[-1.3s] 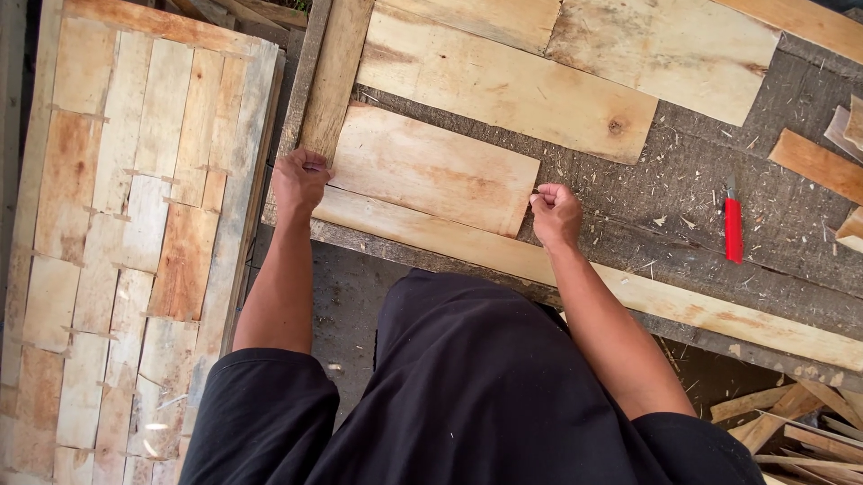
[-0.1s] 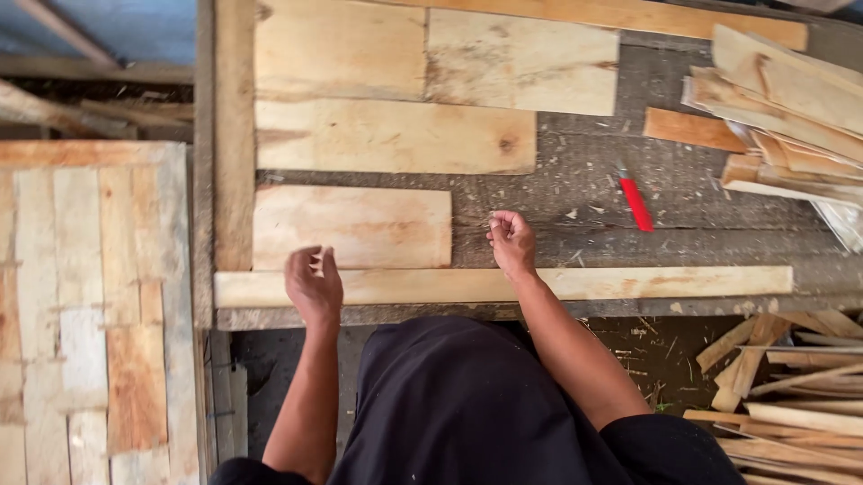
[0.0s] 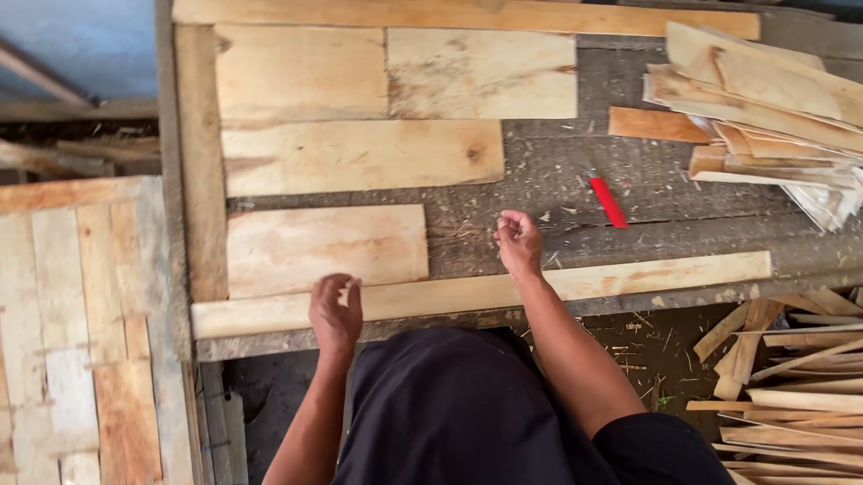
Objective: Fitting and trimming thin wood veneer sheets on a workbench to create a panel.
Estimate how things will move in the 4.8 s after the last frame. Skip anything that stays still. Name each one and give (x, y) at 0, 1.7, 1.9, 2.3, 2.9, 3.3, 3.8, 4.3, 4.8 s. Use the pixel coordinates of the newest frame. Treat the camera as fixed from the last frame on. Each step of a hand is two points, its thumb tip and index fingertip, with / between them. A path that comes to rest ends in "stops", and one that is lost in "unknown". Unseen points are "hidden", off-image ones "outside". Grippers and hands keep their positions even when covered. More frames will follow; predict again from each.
pale veneer sheet with a chipped brown corner: hidden (858, 52) (791, 91) (592, 236) (489, 233) (484, 242) (480, 246) (479, 244) (480, 178)
left hand: (355, 282)/(350, 280) (505, 274)/(491, 252) (527, 255)/(507, 241) (479, 250)/(479, 235) (411, 256)/(402, 236) (395, 275)/(391, 262) (407, 285)/(397, 268) stops
right hand: (500, 219)/(502, 215) outside (854, 148)/(854, 142) (675, 215)/(681, 199) (574, 233)/(570, 208) (549, 249)/(547, 246) (543, 252)/(541, 249) (543, 248)/(541, 243) (543, 197)/(541, 193)

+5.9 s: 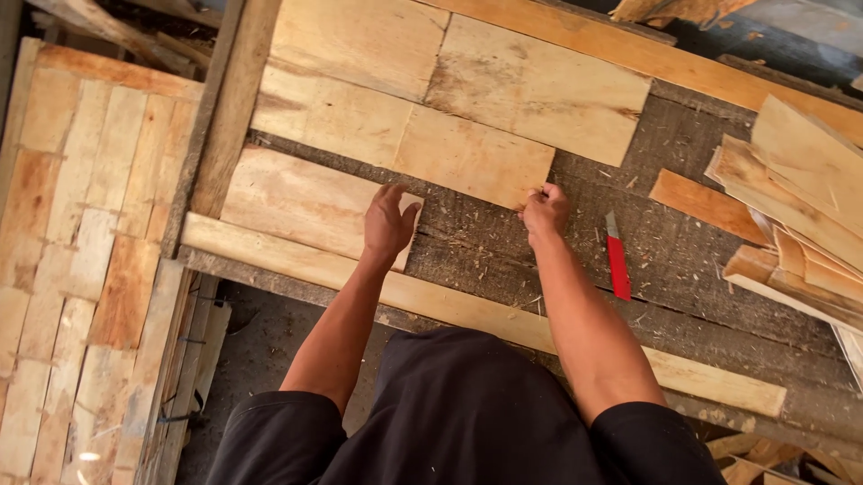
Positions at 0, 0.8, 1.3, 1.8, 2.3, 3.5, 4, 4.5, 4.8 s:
pale veneer sheet with a chipped brown corner: (473, 159) (452, 192) (453, 213) (479, 229) (491, 230) (583, 200) (574, 199) stops
red utility knife: (618, 261) (607, 246) (629, 262) (647, 274) stops
stack of veneer sheets: (798, 209) (798, 209) (798, 209) (839, 212) (833, 214) outside stops
short orange-brown veneer strip: (707, 205) (707, 205) (707, 205) (732, 201) (763, 224) (804, 242) stops
left hand: (416, 205)/(407, 189) (389, 204)/(391, 197) (392, 233)/(390, 222) (425, 247)/(421, 238) (436, 242)/(431, 231) (497, 193)/(497, 184) (493, 196)/(506, 184) (510, 213)/(516, 182) (507, 212)/(513, 183)
right hand: (532, 188)/(535, 184) (596, 255)/(615, 243) (661, 241)/(666, 228) (667, 198)/(635, 170) (688, 216)/(676, 189) (654, 218)/(652, 212) (641, 212)/(643, 205) stops

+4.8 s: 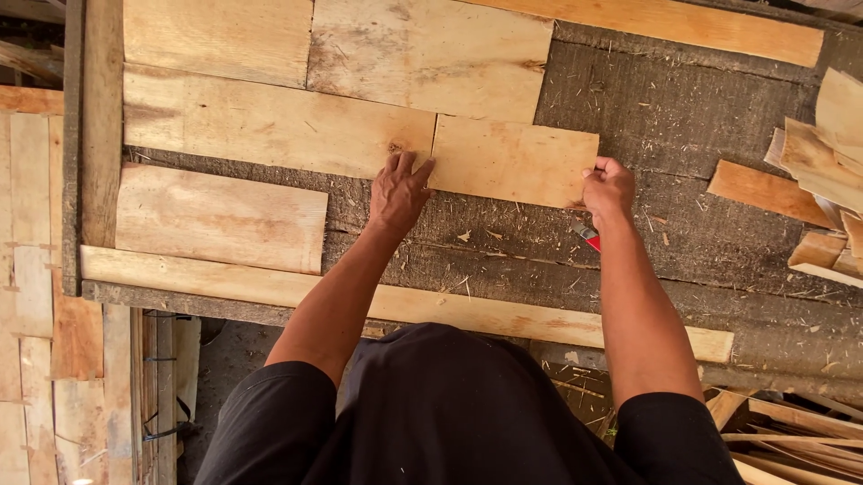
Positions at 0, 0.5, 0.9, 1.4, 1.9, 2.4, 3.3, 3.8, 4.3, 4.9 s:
pale veneer sheet with a chipped brown corner: (514, 160) (510, 160) (508, 162) (507, 162) (508, 161) (525, 149) (516, 192) (527, 187) (527, 166) (507, 162)
left hand: (432, 194)/(433, 161) (430, 191)/(431, 158) (430, 192)/(430, 162) (429, 189)/(428, 161) (428, 188)/(429, 161) (426, 193)/(420, 157) (414, 188)/(415, 167) (446, 215)/(414, 156) (445, 206)/(414, 155) (432, 192)/(430, 157)
right hand: (585, 173)/(588, 163) (583, 172)/(586, 162) (581, 175)/(586, 166) (579, 177)/(584, 167) (580, 175)/(585, 165) (606, 159)/(615, 144) (484, 154)/(490, 106) (601, 195)/(625, 188) (605, 181)/(607, 176) (583, 171)/(589, 166)

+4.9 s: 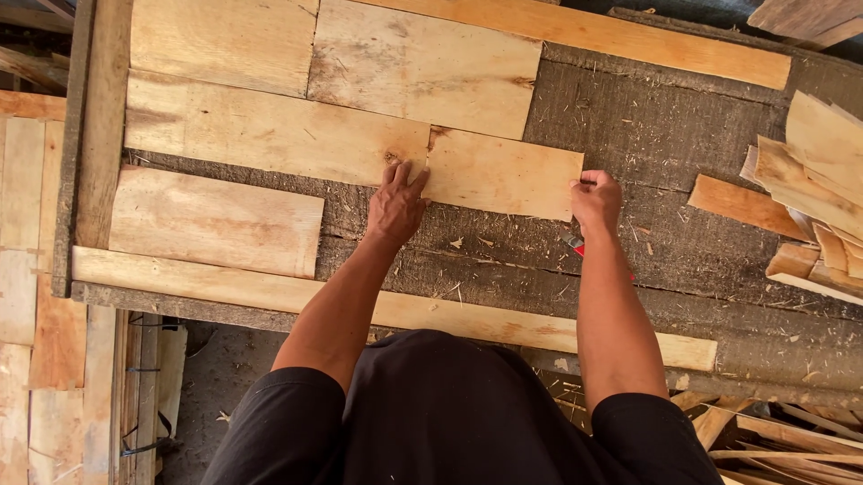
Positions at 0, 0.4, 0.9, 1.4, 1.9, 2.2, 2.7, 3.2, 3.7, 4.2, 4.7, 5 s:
pale veneer sheet with a chipped brown corner: (502, 174) (500, 172) (500, 173) (501, 172) (497, 170) (497, 170) (497, 170) (497, 170) (486, 160) (491, 199) (501, 159) (497, 164)
red utility knife: (581, 251) (581, 251) (581, 251) (581, 251) (581, 251) (589, 253) (589, 260) (596, 231) (578, 175) (594, 159) (607, 197) (559, 216)
left hand: (429, 201)/(428, 167) (428, 198)/(426, 168) (426, 198)/(425, 169) (408, 188)/(423, 167) (384, 188)/(411, 157) (403, 184)/(408, 170) (410, 189)/(409, 172) (403, 172)/(407, 152) (406, 181)/(410, 154) (419, 228)/(413, 228) (465, 225)/(466, 224) (465, 256)/(454, 267)
right hand: (573, 186)/(579, 181) (573, 181)/(578, 178) (570, 180)/(579, 175) (573, 183)/(579, 177) (592, 214)/(598, 206) (604, 254)/(616, 243) (595, 271)/(603, 253) (589, 242)/(595, 234) (557, 185)/(572, 186) (575, 168)/(581, 153) (578, 196)/(583, 189) (534, 224)/(559, 198)

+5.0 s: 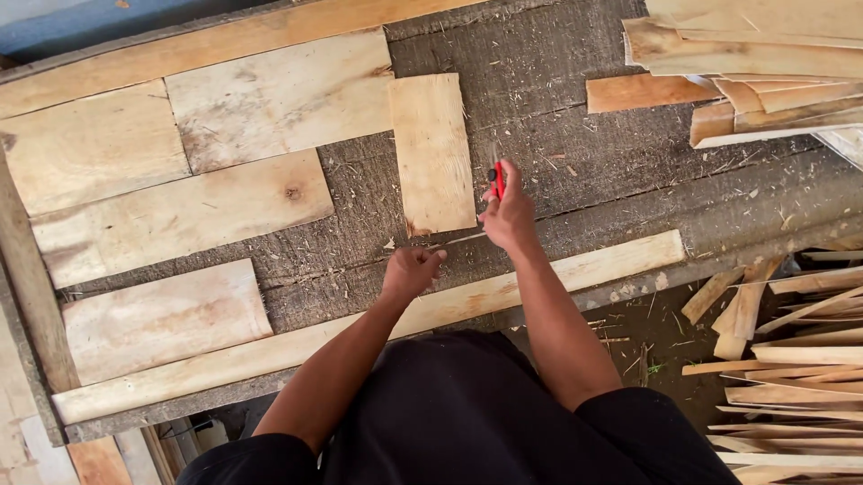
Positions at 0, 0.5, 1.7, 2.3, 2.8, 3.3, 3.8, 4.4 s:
red utility knife: (498, 178) (463, 151) (459, 137) (461, 147) (463, 151) (463, 156) (459, 161) (464, 171)
left hand: (442, 250)/(438, 265) (440, 230)/(451, 195) stops
right hand: (492, 194)/(505, 160) (466, 178)/(476, 149) (462, 194)/(473, 158) (466, 201)/(472, 168) (468, 207)/(473, 173) (470, 211)/(474, 179) (469, 218)/(472, 185) (470, 225)/(473, 193)

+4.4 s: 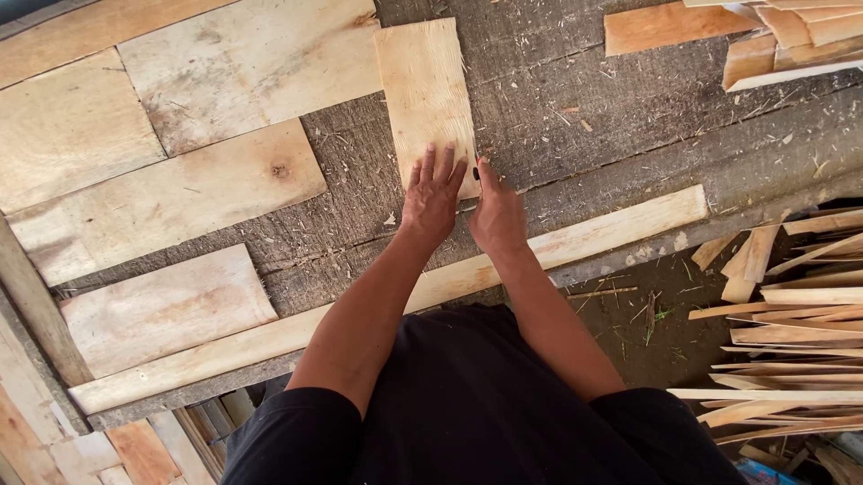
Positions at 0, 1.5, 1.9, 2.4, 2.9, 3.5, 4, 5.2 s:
red utility knife: (477, 172) (480, 197) (481, 206) (483, 213) (484, 220) (490, 237) (485, 122) (482, 176)
left hand: (446, 201)/(462, 157) (453, 200)/(463, 159) (454, 198)/(464, 158) (466, 201)/(464, 159) (466, 198)/(462, 157) stops
right hand: (483, 195)/(485, 158) (484, 226)/(490, 181) (484, 240)/(492, 192) (486, 243)/(491, 201) (486, 252)/(492, 210) (493, 266)/(499, 224) (485, 141)/(491, 101) (489, 201)/(490, 161)

